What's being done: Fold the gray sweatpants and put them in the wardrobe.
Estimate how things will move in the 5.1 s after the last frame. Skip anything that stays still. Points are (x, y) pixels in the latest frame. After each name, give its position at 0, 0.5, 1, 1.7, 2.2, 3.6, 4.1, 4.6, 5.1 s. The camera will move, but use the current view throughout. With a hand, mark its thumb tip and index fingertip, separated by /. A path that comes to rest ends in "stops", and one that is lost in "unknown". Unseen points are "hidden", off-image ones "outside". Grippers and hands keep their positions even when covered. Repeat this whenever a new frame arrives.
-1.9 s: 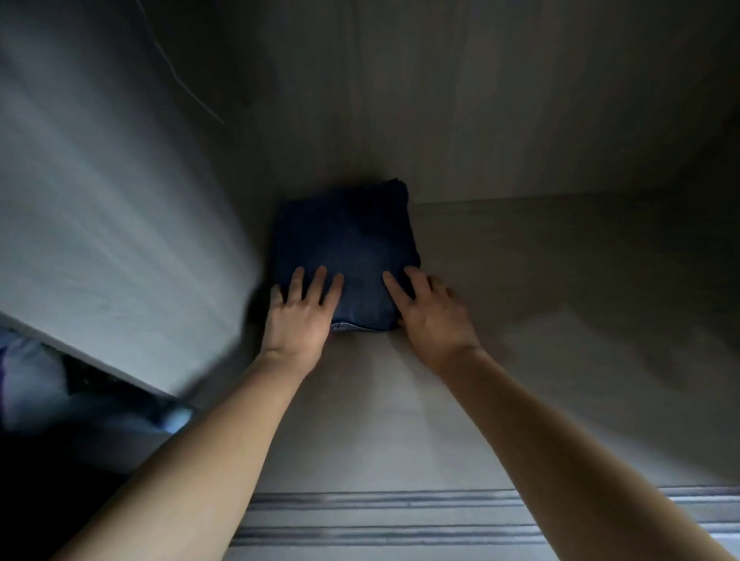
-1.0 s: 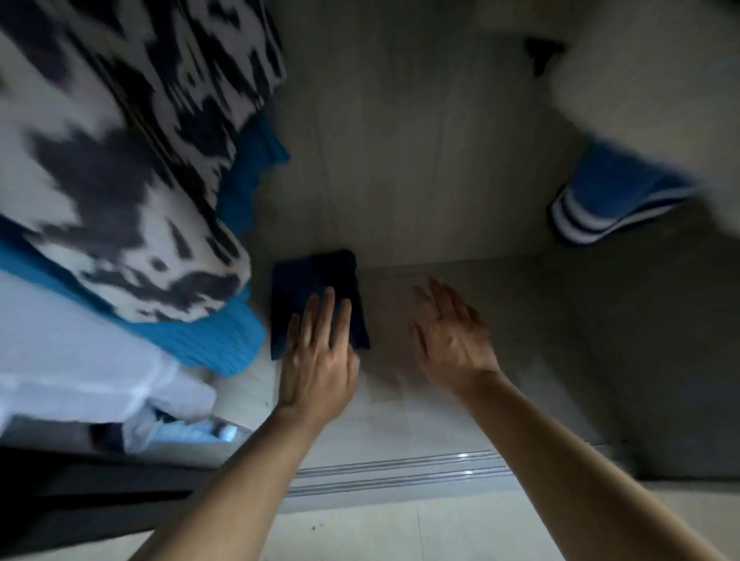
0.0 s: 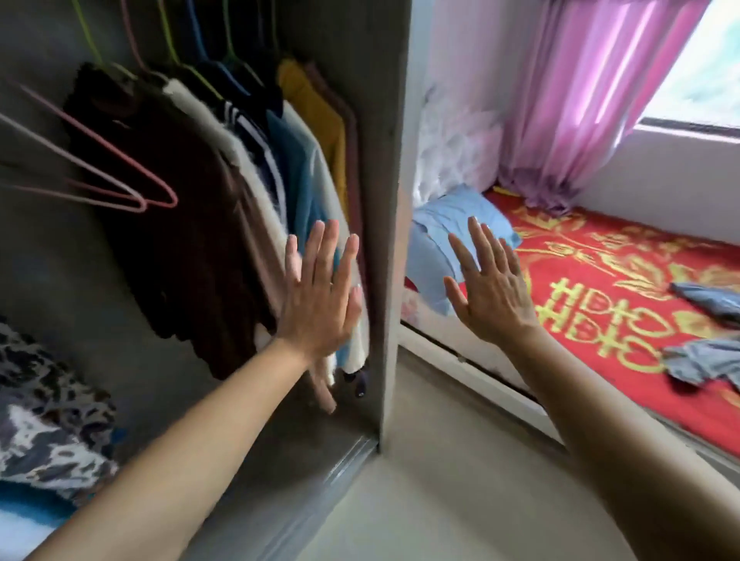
gray sweatpants: (705, 361) (705, 361) (705, 361) (705, 361) (705, 361) outside outside outside outside
left hand: (354, 283)/(348, 233) (735, 296)/(738, 249) (731, 262)/(737, 233) outside outside outside outside outside outside
right hand: (449, 278)/(458, 236) outside outside outside outside outside outside outside outside

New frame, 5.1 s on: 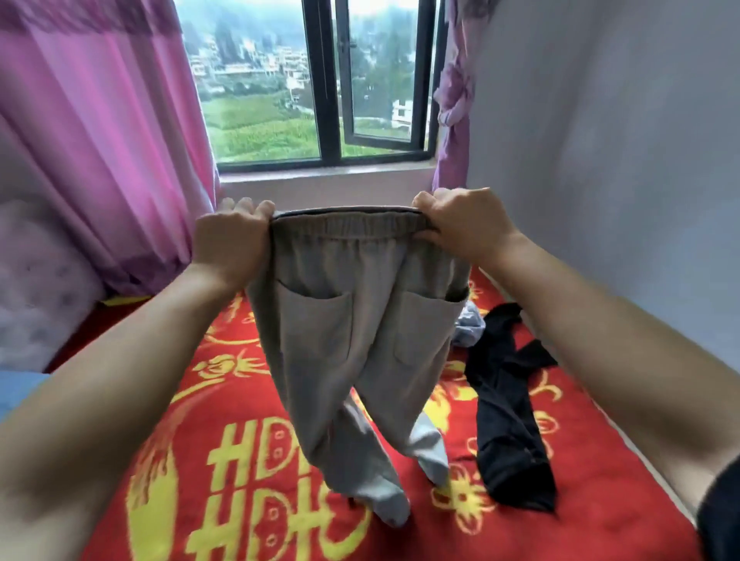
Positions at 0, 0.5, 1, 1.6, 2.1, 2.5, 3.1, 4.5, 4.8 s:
gray sweatpants: (358, 335) (334, 297) (324, 290) (283, 202) (315, 393) (336, 485) (341, 521) (370, 550) (359, 527)
left hand: (255, 222)/(257, 219) (190, 99)/(195, 66) (169, 119)/(177, 99) (146, 82)/(153, 57) (255, 438)/(260, 423) outside outside outside outside
right hand: (410, 233)/(426, 203) (421, 118)/(461, 121) (380, 112)/(400, 112) (348, 59)/(357, 59) (384, 376)/(383, 370) outside outside outside (441, 560)/(453, 532)

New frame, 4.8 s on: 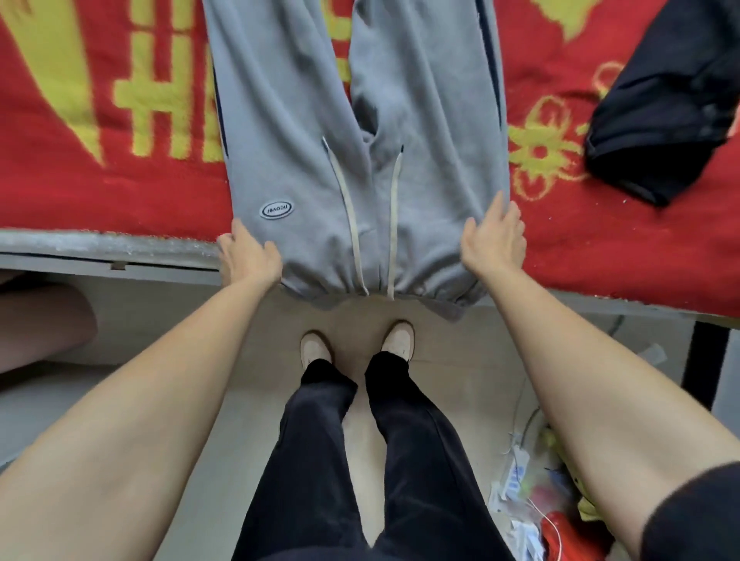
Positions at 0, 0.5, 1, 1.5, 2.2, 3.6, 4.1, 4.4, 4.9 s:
gray sweatpants: (370, 150) (369, 163) (369, 163) (319, 66) (324, 19) (372, 54) (374, 43) (373, 28) (385, 24)
left hand: (265, 244)/(236, 224) (287, 60)/(264, 8) outside outside outside outside outside outside outside
right hand: (472, 219)/(505, 193) (382, 54)/(399, 7) outside outside outside outside outside outside outside

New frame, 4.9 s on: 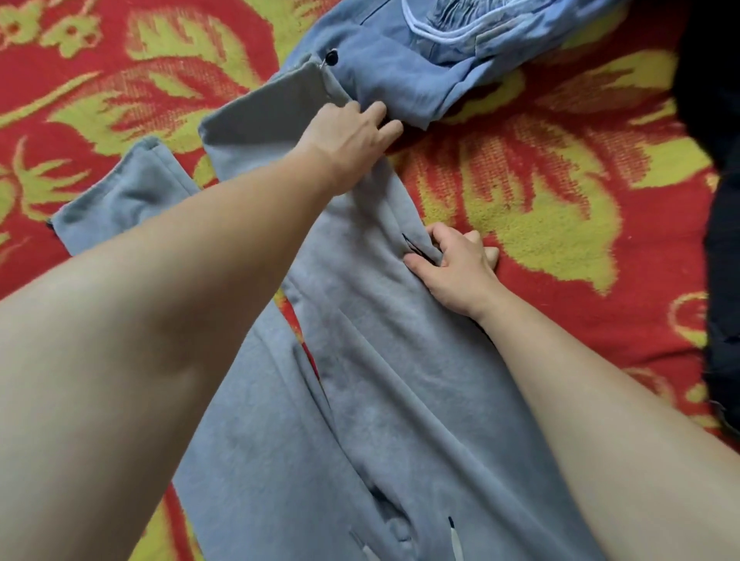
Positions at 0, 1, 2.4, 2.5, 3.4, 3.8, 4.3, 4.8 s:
gray sweatpants: (370, 370) (255, 401) (270, 437) (284, 467) outside outside outside outside
left hand: (356, 141)/(383, 118) (79, 287)/(84, 238) outside outside outside outside outside outside
right hand: (406, 250)/(415, 246) (162, 401)/(163, 390) outside outside outside outside outside outside

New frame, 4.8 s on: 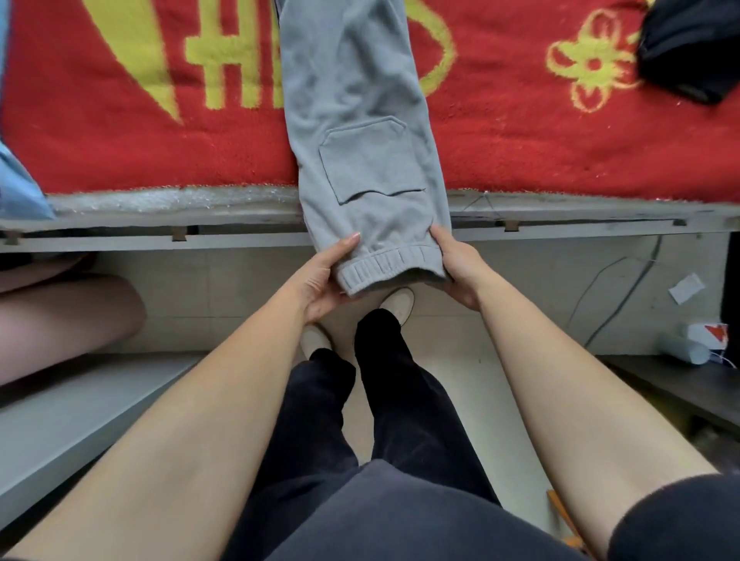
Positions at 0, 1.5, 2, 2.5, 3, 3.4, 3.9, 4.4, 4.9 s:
gray sweatpants: (364, 139) (327, 127) (339, 162) (338, 168) (327, 137) (306, 90) (291, 42) outside (323, 12)
left hand: (362, 239)/(370, 246) (271, 188)/(299, 199) (309, 208)/(322, 167) (304, 194)/(281, 201) (292, 173)/(285, 194) (278, 157)/(278, 163) (282, 204)/(286, 148) (260, 26)/(257, 7) outside/(269, 27)
right hand: (425, 227)/(413, 243) (383, 176)/(367, 189) (365, 180)/(393, 154) (366, 192)/(376, 207) (373, 179)/(386, 203) (326, 224)/(344, 140) (340, 169)/(325, 129) outside (353, 5)/(368, 9)

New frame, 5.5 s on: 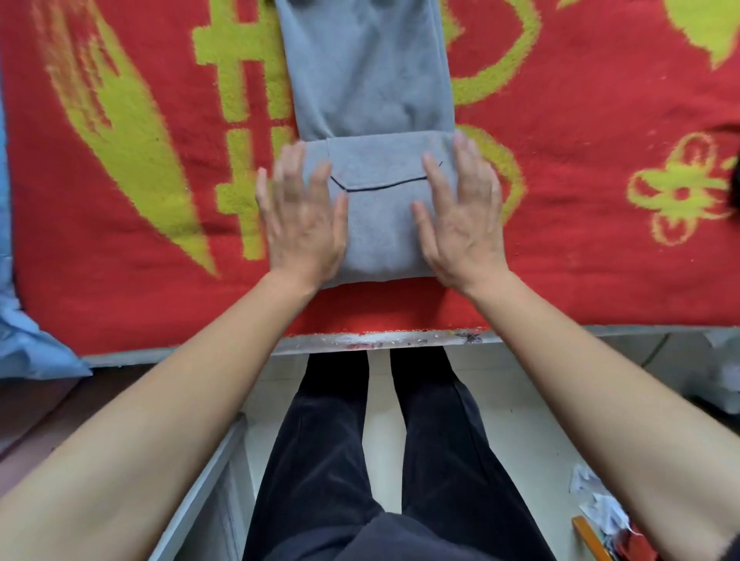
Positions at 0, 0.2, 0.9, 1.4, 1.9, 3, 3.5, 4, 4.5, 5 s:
gray sweatpants: (376, 156) (376, 156) (376, 156) (373, 176) (378, 162) (367, 119) (376, 136) (381, 168) (374, 175) outside
left hand: (341, 194)/(323, 163) (362, 225)/(346, 179) (359, 293)/(348, 209) (353, 305)/(351, 243) (327, 162)/(303, 121) (345, 93)/(335, 48) (344, 99)/(331, 68) (352, 151)/(330, 97) (331, 153)/(318, 111) (143, 37)/outside
right hand: (420, 199)/(435, 155) (394, 229)/(402, 181) (410, 283)/(409, 204) (414, 296)/(420, 250) (408, 135)/(421, 90) (385, 105)/(388, 54) (384, 80)/(392, 58) (389, 133)/(387, 74) (393, 140)/(390, 69) (344, 3)/outside

